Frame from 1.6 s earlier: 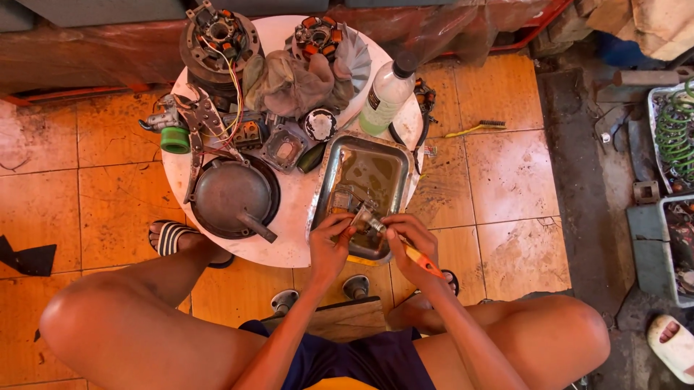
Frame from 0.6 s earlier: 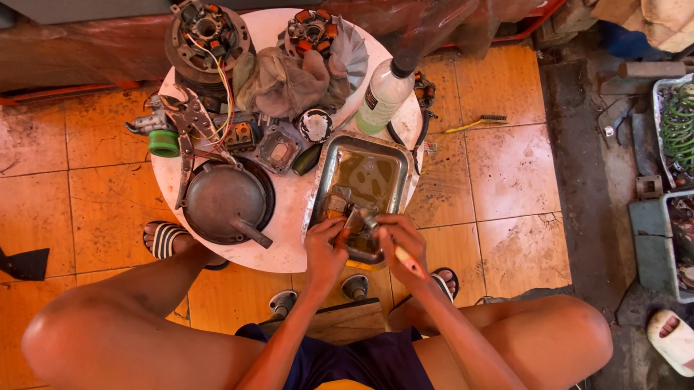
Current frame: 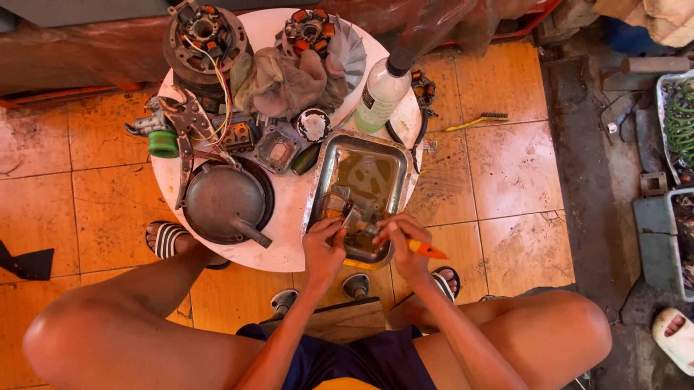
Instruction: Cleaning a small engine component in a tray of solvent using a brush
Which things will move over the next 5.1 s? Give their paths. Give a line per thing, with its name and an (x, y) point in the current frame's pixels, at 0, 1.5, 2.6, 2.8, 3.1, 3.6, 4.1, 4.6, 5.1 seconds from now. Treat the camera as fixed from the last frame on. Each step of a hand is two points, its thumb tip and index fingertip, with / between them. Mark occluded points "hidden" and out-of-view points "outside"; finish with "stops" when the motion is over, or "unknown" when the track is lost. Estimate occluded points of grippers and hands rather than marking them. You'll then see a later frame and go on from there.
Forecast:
orange-handled paintbrush: (408, 243) (402, 230) (407, 236) (404, 243) (405, 245) (401, 242) (402, 245) (397, 251) (403, 247)
right hand: (388, 223)/(377, 239) (392, 212)/(386, 224) (394, 212)/(381, 225) (391, 220)/(376, 236) (384, 223)/(374, 243) (387, 221)/(379, 238) (383, 222)/(372, 243) (374, 231)/(369, 250) (384, 226)/(377, 247)

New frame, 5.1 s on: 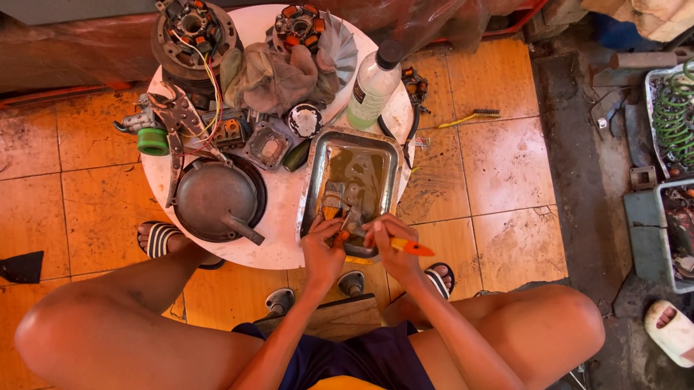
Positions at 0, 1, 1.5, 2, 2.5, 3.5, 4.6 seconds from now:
small metal engine component: (351, 221) (347, 213) (347, 211) (343, 212) stops
orange-handled paintbrush: (396, 243) (400, 230) (393, 242) (403, 226) (392, 223) (379, 262) (385, 254)
left hand: (346, 232)/(347, 225) (340, 218)/(341, 217) (345, 218)/(346, 216) (337, 218)/(336, 213) stops
right hand: (377, 222)/(370, 243) (391, 208)/(376, 221) (377, 220)/(366, 231) (396, 204)/(376, 211) (382, 203)/(373, 207) (361, 238)/(353, 241) (371, 231)/(361, 236)

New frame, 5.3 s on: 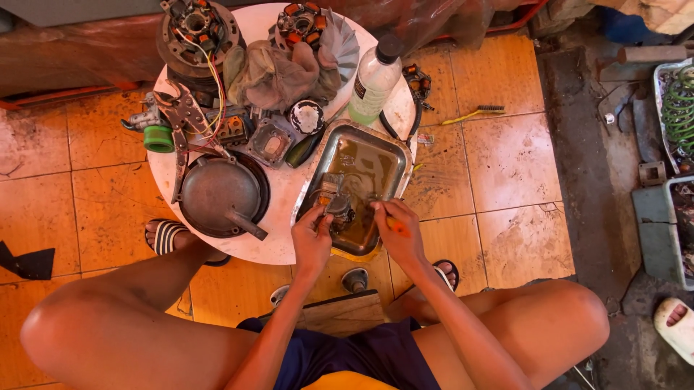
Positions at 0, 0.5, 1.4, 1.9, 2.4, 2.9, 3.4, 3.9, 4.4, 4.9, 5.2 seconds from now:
small metal engine component: (339, 208) (335, 209) (339, 205) (333, 198) (326, 204) (326, 216) (329, 220) (335, 226) (341, 225) (335, 218) (334, 217)
orange-handled paintbrush: (389, 220) (397, 224) (385, 218) (382, 220) (401, 221) (380, 247) (377, 241) (382, 226) (404, 232) (399, 214) (394, 220)
left hand: (328, 215)/(329, 206) (325, 217)/(322, 207) (324, 207)/(335, 202) (348, 203)/(333, 196) (339, 197)/(326, 196) (330, 203)/(324, 200) (320, 210)/(325, 210) (323, 223)/(323, 222) (327, 213)/(339, 214) (328, 209)/(337, 207) (321, 216)/(330, 214)
right hand: (378, 204)/(370, 207) (386, 203)/(370, 211) (375, 205)/(369, 201) (370, 207)/(367, 203) (392, 204)/(399, 195) (368, 227)/(369, 223) (360, 223)/(370, 223) (368, 210)/(375, 199) (389, 214)/(381, 208) (370, 204)/(373, 201) (377, 207)/(375, 209)

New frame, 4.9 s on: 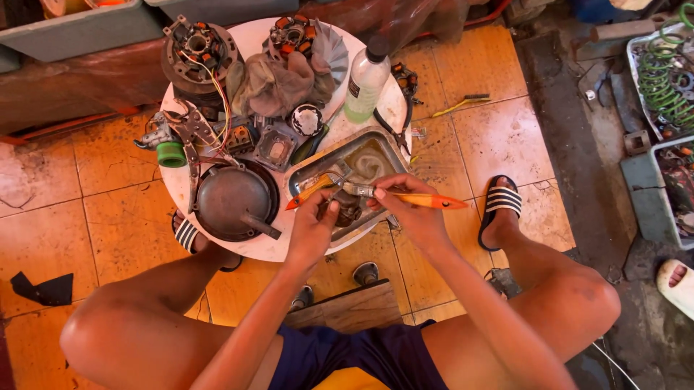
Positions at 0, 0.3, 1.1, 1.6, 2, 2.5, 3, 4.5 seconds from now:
small metal engine component: (345, 209) (343, 209) (340, 204) (344, 209) (341, 209) (335, 210) (332, 213) (332, 215)
orange-handled paintbrush: (403, 197) (399, 205) (404, 202) (400, 202) (396, 207) (396, 207) (395, 220) (388, 231)
left hand: (337, 202)/(345, 198) (331, 210)/(339, 207) (329, 206)/(339, 203) (338, 211)/(345, 209) (331, 210)/(338, 206) (320, 209)/(329, 205) (312, 204)/(326, 201) (310, 217)/(323, 212)
right hand: (376, 192)/(378, 189) (382, 194)/(380, 197) (382, 186)/(386, 204) (378, 187)/(382, 207) (378, 191)/(378, 214) (378, 188)/(378, 213) (367, 200)/(371, 223) (362, 215)/(377, 238)

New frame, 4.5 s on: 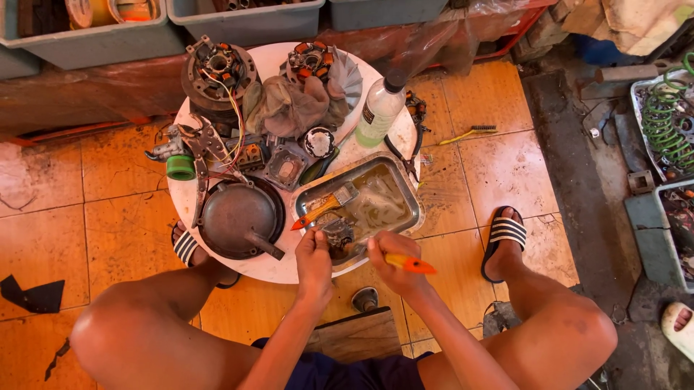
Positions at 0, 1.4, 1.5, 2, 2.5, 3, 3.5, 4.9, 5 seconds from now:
small metal engine component: (337, 237) (343, 246) (345, 245) (346, 246) (344, 247) (339, 242) (336, 241) (354, 232) (355, 232)
orange-handled paintbrush: (396, 259) (417, 241) (418, 238) (417, 243) (418, 241) (418, 255) (407, 257) (394, 242) (395, 244)
left hand: (315, 238)/(328, 234) (320, 238)/(332, 233) (323, 235)/(335, 230) (322, 236)/(337, 230) (319, 240)/(332, 236) (318, 233)/(335, 230) (315, 232)/(329, 233) (359, 227)/(350, 213) (363, 230)/(355, 216)
right hand: (371, 241)/(384, 265) (397, 223)/(395, 244) (401, 218)/(396, 241) (398, 223)/(393, 243) (404, 220)/(399, 242) (394, 233)/(390, 253) (387, 238)/(390, 260) (368, 230)/(369, 240) (368, 231)/(368, 242)

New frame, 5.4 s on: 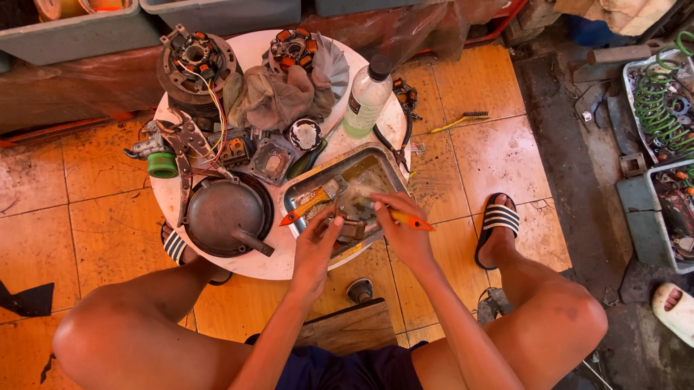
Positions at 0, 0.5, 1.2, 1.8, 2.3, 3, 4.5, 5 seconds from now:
small metal engine component: (348, 225) (336, 223) (332, 222) (331, 225) (324, 226) (332, 223) (322, 217) (335, 218)
orange-handled paintbrush: (397, 216) (386, 221) (384, 246) (384, 247) (367, 253) (393, 236) (393, 236) (405, 229)
left hand: (342, 217)/(338, 207) (324, 215)/(325, 213) (319, 212)/(328, 214) (310, 208)/(311, 202) (305, 212)/(313, 209) (316, 220)/(324, 212) (295, 221)/(313, 209) (313, 222)/(338, 210)
right hand: (378, 203)/(370, 198) (369, 212)/(370, 210) (363, 230)/(369, 237) (364, 230)/(369, 238) (355, 243)/(357, 247) (371, 216)/(378, 223) (376, 219)/(384, 226) (392, 212)/(401, 219)

